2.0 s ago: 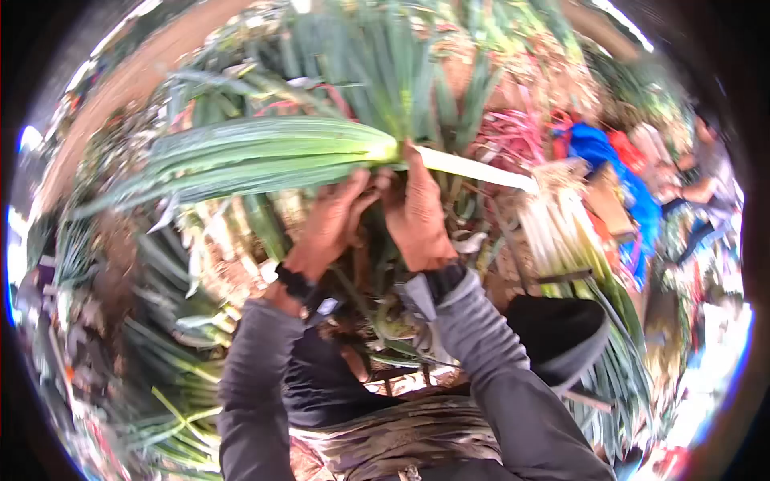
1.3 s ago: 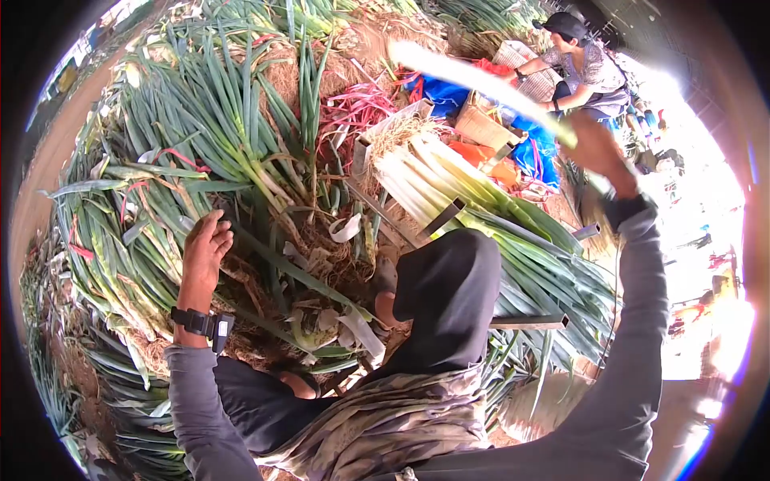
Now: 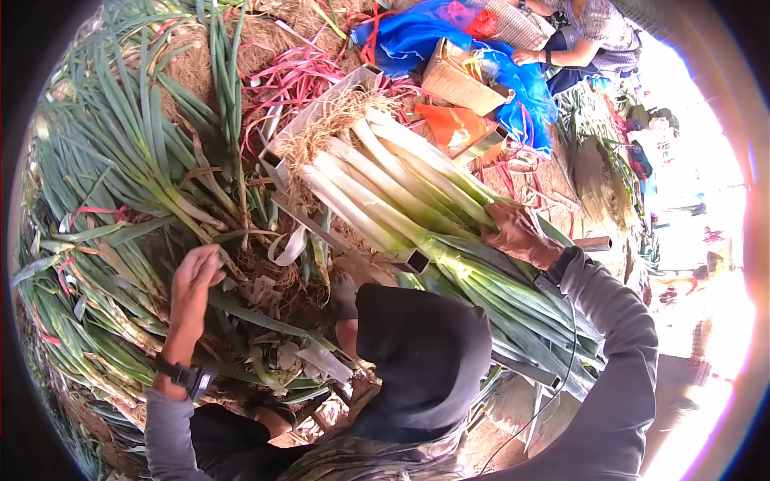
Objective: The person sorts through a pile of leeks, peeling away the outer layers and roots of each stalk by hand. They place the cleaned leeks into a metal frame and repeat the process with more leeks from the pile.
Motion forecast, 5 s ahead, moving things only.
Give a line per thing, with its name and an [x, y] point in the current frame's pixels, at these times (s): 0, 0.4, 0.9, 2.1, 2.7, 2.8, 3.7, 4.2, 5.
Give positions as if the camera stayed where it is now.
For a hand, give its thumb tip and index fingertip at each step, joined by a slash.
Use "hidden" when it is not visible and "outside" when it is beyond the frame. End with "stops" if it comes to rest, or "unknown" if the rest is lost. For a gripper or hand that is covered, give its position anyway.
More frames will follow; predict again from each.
large leek with broad green leaves: hidden hidden hidden hidden [139, 288] [138, 290] [76, 403] hidden [68, 389]
left hand: [211, 258]/[217, 249] [416, 174]/[426, 142] [416, 179]/[429, 150] [74, 327]/[80, 309] [65, 398]/[66, 383] [67, 400]/[67, 384] [93, 361]/[112, 348] unknown
right hand: [485, 228]/[491, 218] [466, 216]/[469, 209] [525, 267]/[536, 234] [178, 400]/[198, 371] [171, 345]/[184, 320] [170, 345]/[183, 320] [122, 444]/[138, 427] outside [93, 396]/[95, 379]

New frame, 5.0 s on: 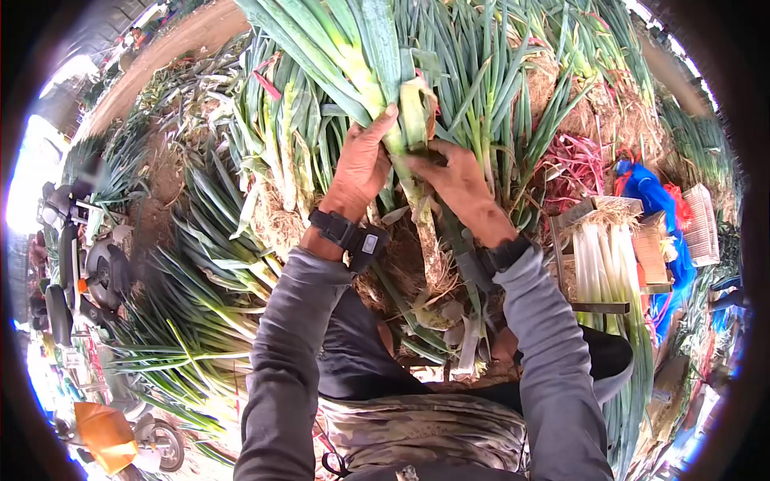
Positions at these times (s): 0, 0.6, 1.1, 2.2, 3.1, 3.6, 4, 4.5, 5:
large leek with broad green leaves: [385, 120] [325, 115] [331, 129] [394, 118] [365, 119] [408, 128] [412, 132] [417, 123] [402, 121]
left hand: [395, 109]/[393, 95] [322, 89]/[315, 87] [319, 95]/[314, 87] [395, 105]/[404, 94] [374, 103]/[373, 96] [413, 119]/[409, 91] [419, 127]/[412, 92] [404, 107]/[413, 97] [385, 88]/[410, 90]
right hand: [416, 158]/[419, 156] [459, 333]/[460, 327] [422, 253]/[425, 244] [416, 151]/[420, 135] [465, 321]/[469, 310] [427, 165]/[433, 143] [426, 173]/[432, 165] [449, 160]/[454, 156] [475, 180]/[471, 180]

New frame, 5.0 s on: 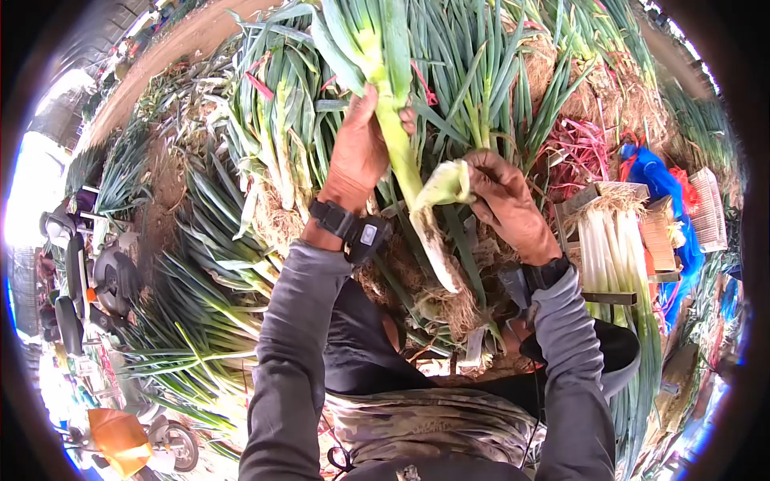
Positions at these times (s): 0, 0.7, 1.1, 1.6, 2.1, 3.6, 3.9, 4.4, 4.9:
large leek with broad green leaves: [387, 114] [332, 131] [337, 132] [298, 127] [293, 138] [345, 93] [380, 102] [406, 114] [351, 108]
left hand: [366, 83]/[394, 82] [305, 91]/[327, 93] [311, 93]/[331, 97] [263, 96]/[274, 97] [251, 121]/[268, 116] [332, 86]/[311, 75] [389, 92]/[349, 71] [417, 99]/[376, 75] [342, 84]/[333, 74]
right hand: [466, 172]/[462, 172] [444, 270]/[452, 268] [509, 364]/[518, 365] [462, 280]/[471, 261] [406, 236]/[414, 193] [479, 180]/[488, 155] [442, 172]/[448, 156] [439, 173]/[444, 166] [503, 224]/[508, 212]

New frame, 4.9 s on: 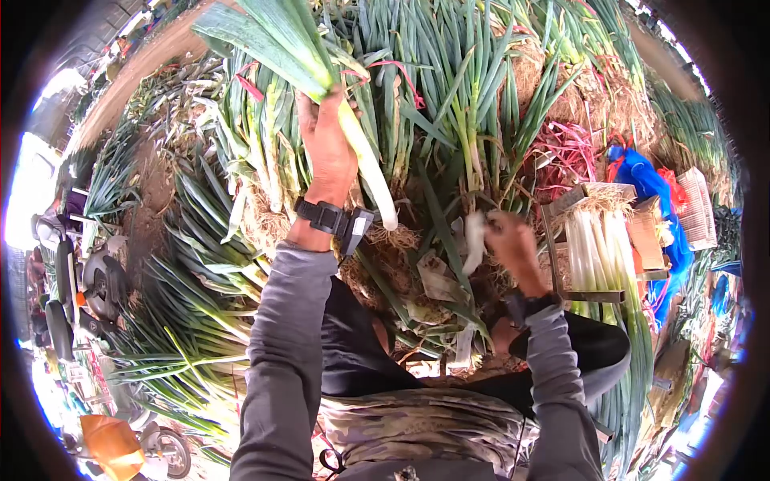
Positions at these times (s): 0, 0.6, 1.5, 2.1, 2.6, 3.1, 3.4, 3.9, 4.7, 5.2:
large leek with broad green leaves: [340, 111] [352, 104] [320, 100] [375, 111] [386, 119] [371, 99] [470, 135] [500, 128] [719, 311] [615, 318]
left hand: [332, 87]/[324, 77] [331, 85]/[335, 82] [301, 92]/[287, 97] [341, 92]/[349, 87] [372, 103]/[373, 86] [343, 89]/[331, 82] [442, 123]/[434, 110] [480, 152]/[481, 135] [493, 202]/[486, 201] [583, 228]/[570, 236]
right hand: [490, 225]/[495, 213] [408, 208]/[420, 203] [555, 218]/[556, 210] [459, 240]/[461, 235] [473, 245]/[473, 246] [428, 274]/[432, 260] [496, 150]/[481, 148] [494, 145]/[511, 123] [716, 320]/[726, 309] [612, 333]/[619, 325]

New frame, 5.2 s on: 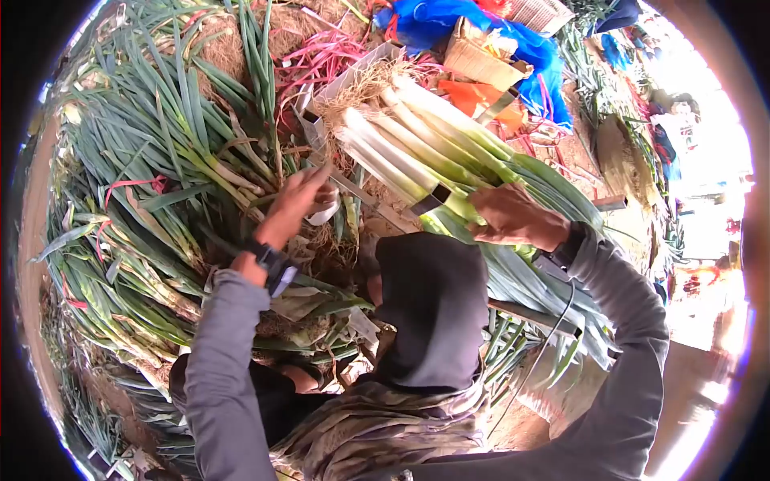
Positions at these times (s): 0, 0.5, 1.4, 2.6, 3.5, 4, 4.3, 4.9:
large leek with broad green leaves: [467, 210] [438, 192] [449, 208] [459, 216] hidden hidden hidden hidden
unpeeled leek with bushy roots: hidden hidden hidden hidden [124, 289] [172, 232] [175, 241] [173, 249]
left hand: [327, 164]/[331, 179] [374, 127]/[368, 141] [365, 138]/[362, 151] [365, 138]/[364, 147] [103, 312]/[110, 304] [114, 338]/[121, 327] [116, 338]/[124, 327] [197, 276]/[211, 280]
right hand: [475, 232]/[481, 211] [441, 218]/[447, 193] [563, 316]/[558, 301] [492, 242]/[504, 225] [164, 254]/[180, 251] [202, 271]/[216, 256] [217, 276]/[231, 267] [236, 311]/[220, 307]

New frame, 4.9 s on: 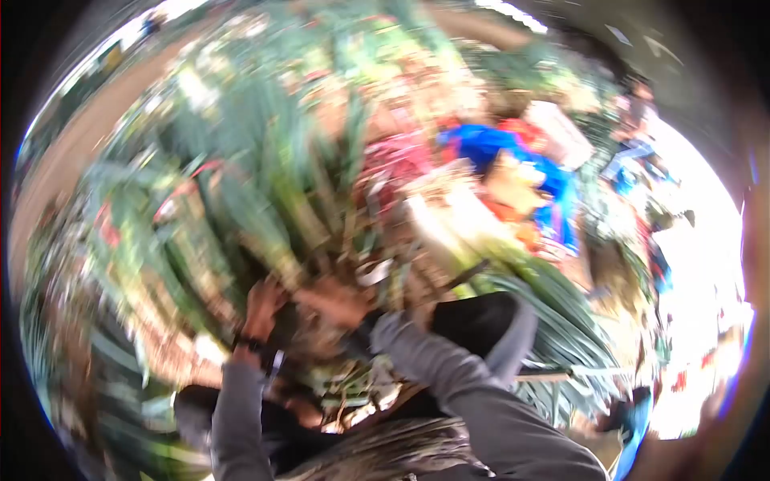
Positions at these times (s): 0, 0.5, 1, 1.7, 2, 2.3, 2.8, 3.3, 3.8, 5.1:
unpeeled leek with bushy roots: [267, 238] [280, 255] [320, 233] [352, 117] [321, 190] stops
slender muddy leek with withered leaves: hidden hidden hidden hidden [250, 270] [255, 264] [257, 271] [256, 271] [253, 240] [228, 265]
left hand: [274, 271]/[281, 281] [304, 308]/[302, 299] [286, 273]/[291, 278] [271, 127]/[277, 127] [188, 242]/[197, 237] [171, 260]/[182, 252] [181, 258]/[194, 252] [181, 258]/[191, 252] [202, 238]/[210, 232] [187, 223]/[208, 222]
right hand: [312, 307]/[299, 298] [314, 307]/[307, 305] [400, 298]/[390, 294] [404, 239]/[405, 207] [291, 284]/[305, 286] [285, 324]/[301, 320] [295, 323]/[305, 311] [294, 345]/[305, 339] [303, 330]/[288, 308] [299, 355]/[283, 318]

